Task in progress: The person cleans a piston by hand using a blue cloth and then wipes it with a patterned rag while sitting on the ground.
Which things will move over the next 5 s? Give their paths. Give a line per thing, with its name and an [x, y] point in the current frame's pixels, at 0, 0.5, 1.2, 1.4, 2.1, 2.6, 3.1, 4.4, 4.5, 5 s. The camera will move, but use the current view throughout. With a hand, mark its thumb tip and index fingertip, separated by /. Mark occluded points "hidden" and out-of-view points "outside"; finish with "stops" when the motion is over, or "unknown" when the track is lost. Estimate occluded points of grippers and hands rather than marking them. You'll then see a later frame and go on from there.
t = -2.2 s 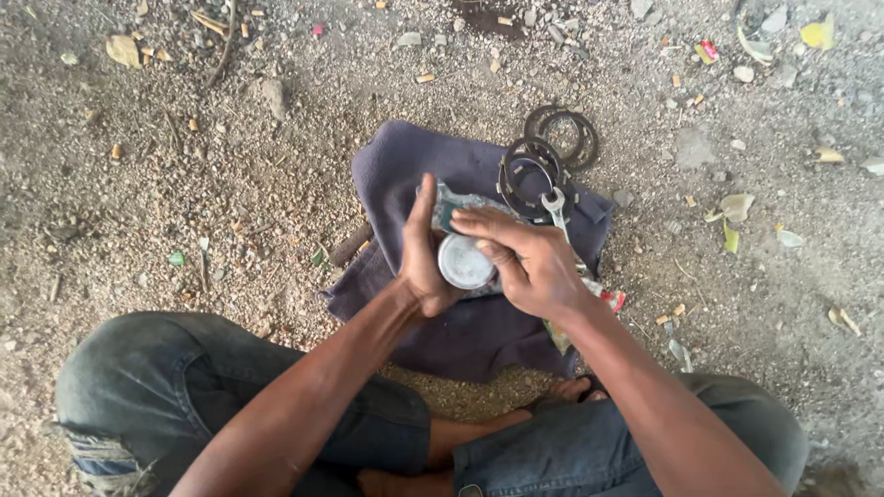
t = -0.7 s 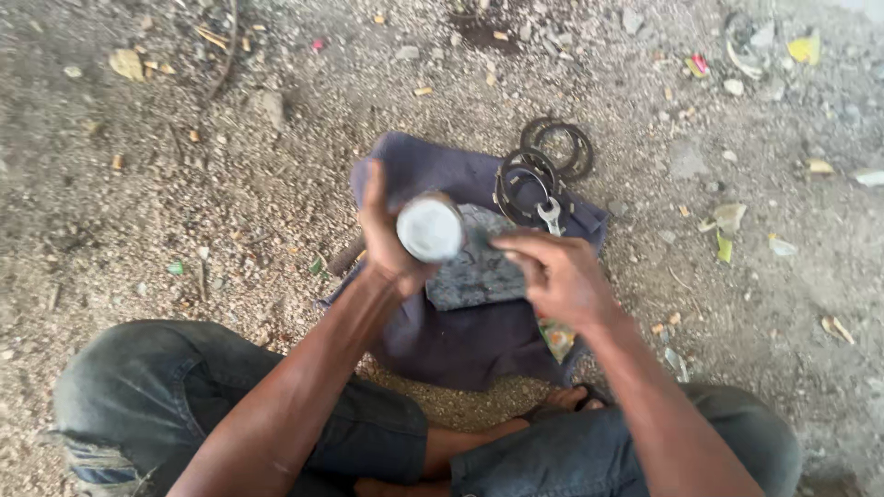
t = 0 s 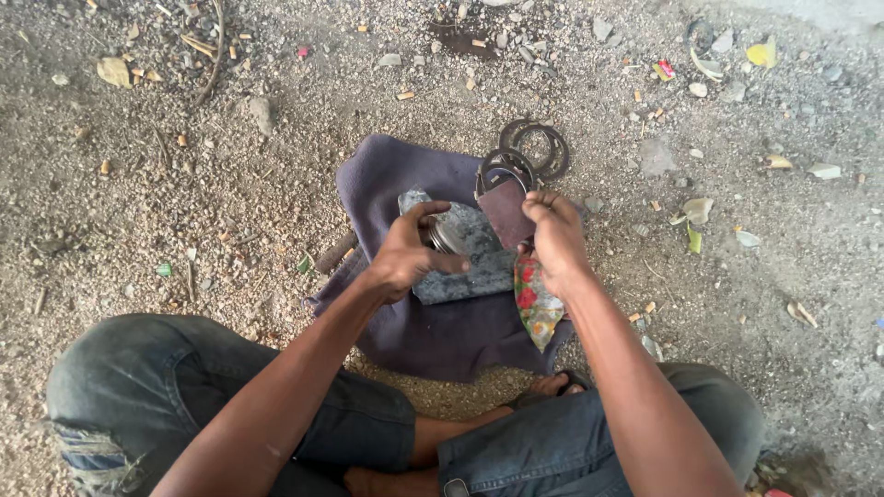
metal piston: [442, 237] [450, 262] [443, 258] [442, 259] [438, 263] [449, 262] stops
blue abrasive cloth: [506, 214] [465, 236] [466, 243] [466, 260] [455, 239] [476, 246] stops
left hand: [468, 267]/[450, 207] [461, 294]/[448, 215] [458, 285]/[446, 231] [457, 287]/[444, 237] [458, 288]/[443, 246] stops
right hand: [528, 204]/[524, 199] [483, 248]/[465, 229] [464, 272]/[457, 247] [452, 267]/[456, 245] [447, 263]/[446, 251] [452, 251]/[463, 228] [459, 244]/[457, 235] [456, 245]/[459, 242] [459, 239]/[464, 233] [458, 237]/[463, 232]

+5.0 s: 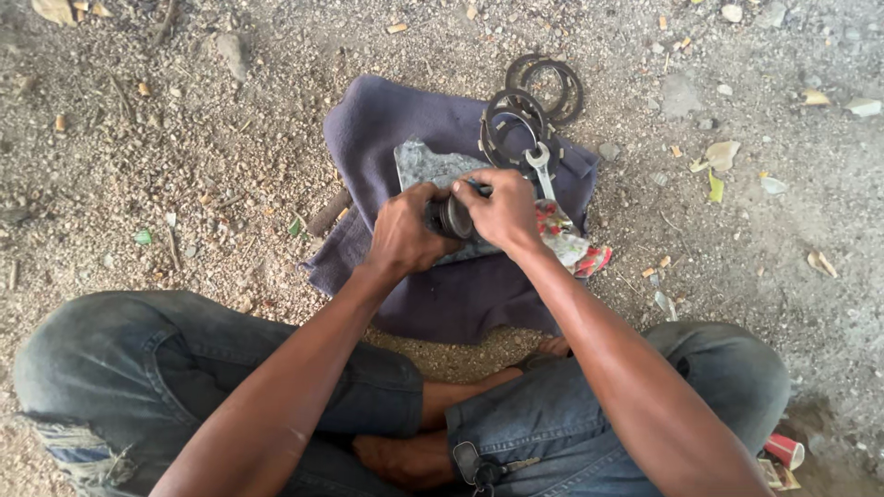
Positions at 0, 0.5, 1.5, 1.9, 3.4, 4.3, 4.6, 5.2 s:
blue abrasive cloth: [479, 189] [480, 187] [477, 192] [477, 189] [481, 184] [495, 176] [484, 180] [458, 188]
right hand: [454, 184]/[459, 179] [456, 188]/[466, 180] [457, 191]/[465, 187] [455, 192]/[465, 189] [456, 186]/[466, 182] [474, 176]/[479, 163] [468, 184]/[472, 163] [465, 205]/[439, 188]

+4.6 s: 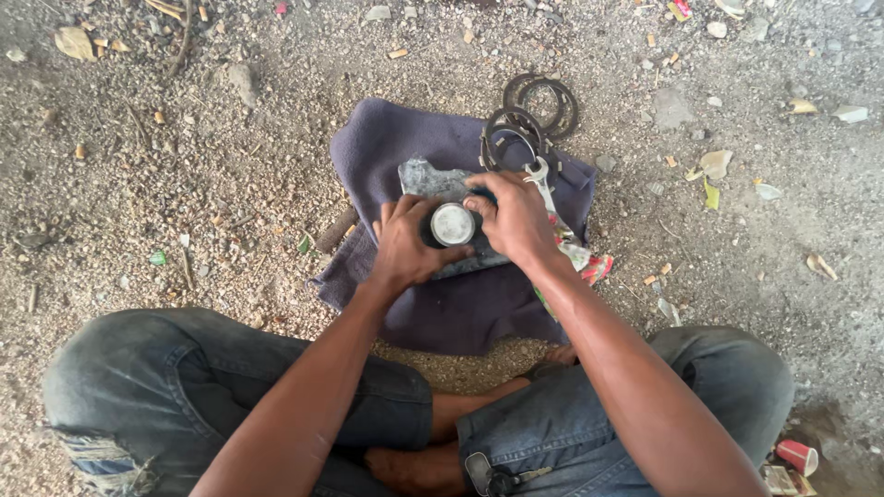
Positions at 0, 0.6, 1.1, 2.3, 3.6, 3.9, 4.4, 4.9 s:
blue abrasive cloth: [482, 197] [457, 206] hidden hidden hidden hidden hidden hidden
left hand: [470, 260]/[437, 201] [462, 258]/[440, 209] [472, 259]/[435, 216] stops
right hand: [467, 202]/[470, 182] [464, 222]/[439, 206] [458, 209]/[440, 201] [456, 234]/[438, 221] [454, 230]/[426, 225] [452, 226]/[431, 220] [462, 209]/[434, 198] [448, 213]/[448, 184]

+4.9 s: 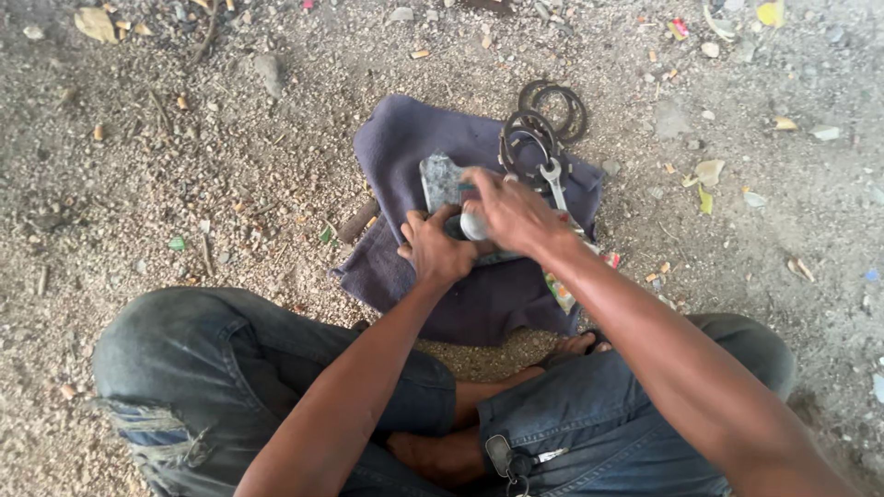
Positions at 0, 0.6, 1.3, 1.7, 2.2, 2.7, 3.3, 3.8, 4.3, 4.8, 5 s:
blue abrasive cloth: hidden [466, 212] [497, 193] [493, 188] [521, 183] [525, 195] [485, 200] [465, 223] [476, 205] stops
left hand: [496, 249]/[460, 210] [495, 253]/[456, 215] [489, 253]/[456, 218] [493, 251]/[455, 216] [498, 254]/[462, 213] [468, 249]/[444, 180] [480, 256]/[455, 209] [486, 247]/[458, 207] [488, 251]/[455, 213] stops
right hand: [473, 206]/[473, 180] [495, 211]/[469, 208] [494, 214]/[476, 203] [493, 215]/[473, 205] [523, 211]/[495, 197] [515, 196]/[510, 178] [490, 212]/[481, 189] [479, 238]/[464, 226] [492, 236]/[468, 224] stops

